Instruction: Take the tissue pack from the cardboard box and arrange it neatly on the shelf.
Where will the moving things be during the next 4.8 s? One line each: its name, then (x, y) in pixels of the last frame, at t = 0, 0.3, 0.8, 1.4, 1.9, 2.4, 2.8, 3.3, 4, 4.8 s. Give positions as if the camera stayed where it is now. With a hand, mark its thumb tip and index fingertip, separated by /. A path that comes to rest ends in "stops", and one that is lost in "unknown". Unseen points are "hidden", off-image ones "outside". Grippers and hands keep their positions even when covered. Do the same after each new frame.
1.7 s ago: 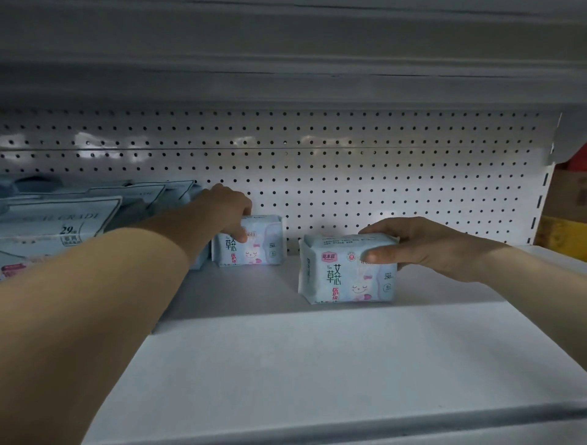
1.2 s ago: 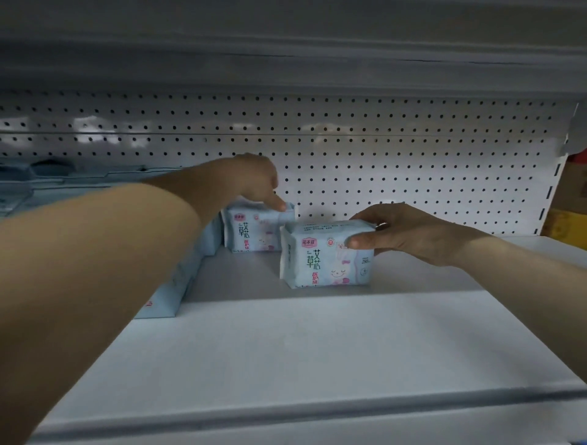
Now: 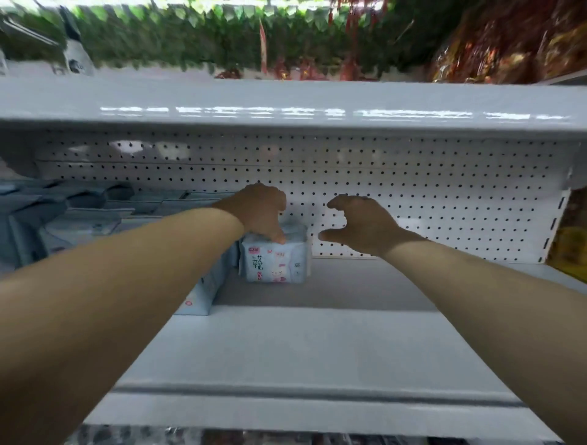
left hand: (285, 240)/(280, 209) (357, 264)/(339, 222) outside/(537, 390) outside outside outside outside outside outside outside
right hand: (317, 234)/(328, 202) (414, 254)/(407, 203) outside outside outside outside outside outside outside outside

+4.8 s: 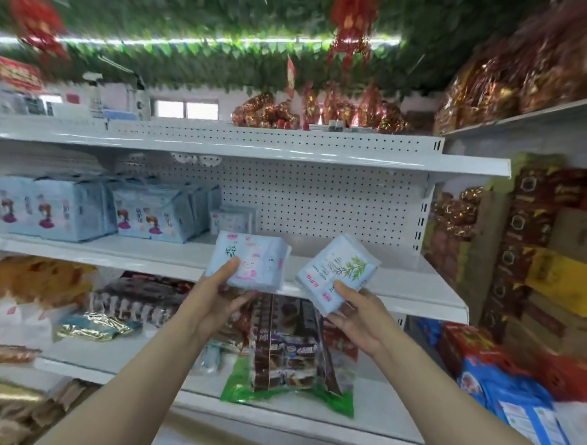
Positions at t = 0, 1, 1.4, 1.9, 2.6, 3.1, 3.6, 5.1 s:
light blue tissue pack: (249, 261) (214, 226) (207, 228) (205, 228) (199, 226) (203, 228) (201, 227) (245, 228)
light blue tissue pack: (338, 273) (276, 228) (270, 231) (275, 235) (267, 231) (269, 234) (251, 232) (286, 220)
left hand: (239, 263)/(242, 261) (207, 225)/(215, 227) (201, 227)/(211, 227) (199, 225)/(212, 230) (189, 227)/(208, 230) (197, 230)/(207, 231) (198, 229)/(205, 229) (248, 230)/(249, 225)
right hand: (333, 288)/(331, 279) (269, 233)/(291, 225) (272, 230)/(286, 236) (275, 234)/(292, 233) (270, 235)/(287, 227) (256, 240)/(276, 234) (255, 232)/(253, 236) (292, 215)/(296, 220)

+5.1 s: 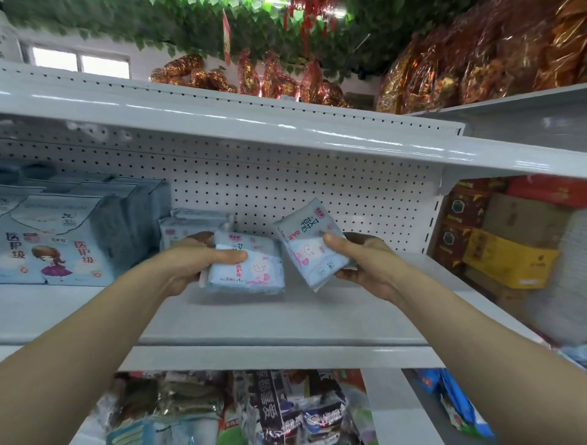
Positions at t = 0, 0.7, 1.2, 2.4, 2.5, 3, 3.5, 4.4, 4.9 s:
light blue tissue pack: (244, 262) (287, 246) (278, 235) (276, 218) stops
light blue tissue pack: (313, 244) (333, 239) (321, 254) (272, 242) stops
left hand: (245, 261)/(238, 248) (288, 251)/(282, 228) (278, 243)/(266, 218) (264, 203)/(249, 194) (263, 206)/(248, 195) (272, 229)/(261, 206) (374, 276)/(350, 246) outside outside
right hand: (324, 237)/(321, 240) (347, 243)/(343, 233) (338, 254)/(333, 241) (283, 241)/(292, 218) (282, 242)/(293, 218) (305, 241)/(310, 209) (404, 273)/(406, 236) outside outside

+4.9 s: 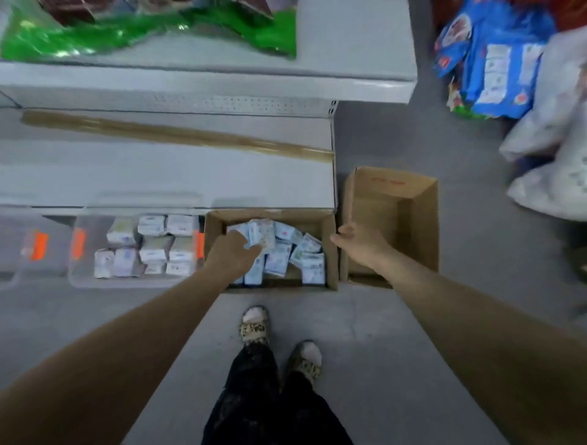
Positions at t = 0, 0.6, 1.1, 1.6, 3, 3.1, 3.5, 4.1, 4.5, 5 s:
light blue tissue pack: (313, 268) (313, 268) (298, 268) (298, 263) hidden hidden hidden hidden hidden hidden
left hand: (259, 244)/(241, 248) (259, 243)/(245, 248) (265, 239)/(247, 244) (266, 244)/(258, 248) unknown
right hand: (332, 234)/(342, 235) (309, 262)/(313, 264) (294, 275)/(308, 263) (302, 252)/(301, 256) unknown

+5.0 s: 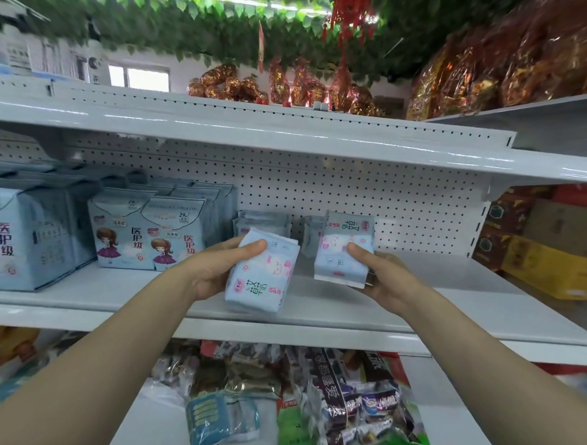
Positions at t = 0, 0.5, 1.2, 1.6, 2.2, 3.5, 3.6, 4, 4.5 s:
light blue tissue pack: (262, 273) (252, 274) (265, 275) (297, 274) (332, 258) (340, 236) (340, 236) (340, 236) hidden
light blue tissue pack: (345, 249) (346, 250) (346, 249) (374, 247) (398, 240) (338, 263) (337, 263) (336, 263) (347, 267)
left hand: (265, 247)/(270, 247) (272, 261)/(265, 262) (289, 270)/(279, 259) (309, 272)/(306, 254) (337, 259)/(336, 238) (336, 253)/(329, 236) (330, 259)/(328, 238) (331, 257)/(327, 236) (374, 249)/(364, 212)
right hand: (348, 248)/(344, 251) (350, 249)/(345, 253) (352, 247)/(349, 248) (382, 246)/(376, 249) (409, 242)/(404, 242) (348, 260)/(354, 243) (347, 260)/(354, 243) (350, 263)/(354, 242) (416, 254)/(419, 220)

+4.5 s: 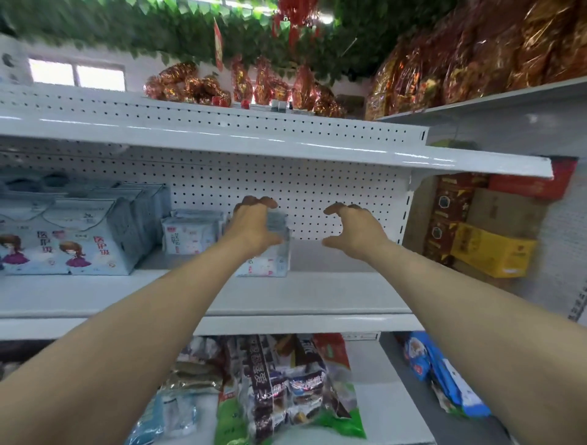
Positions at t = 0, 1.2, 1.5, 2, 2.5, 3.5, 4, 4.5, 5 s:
left hand: (282, 239)/(274, 206) outside/(381, 441) outside outside outside outside outside outside outside
right hand: (322, 241)/(327, 211) (470, 429)/(468, 406) outside outside outside outside outside outside outside

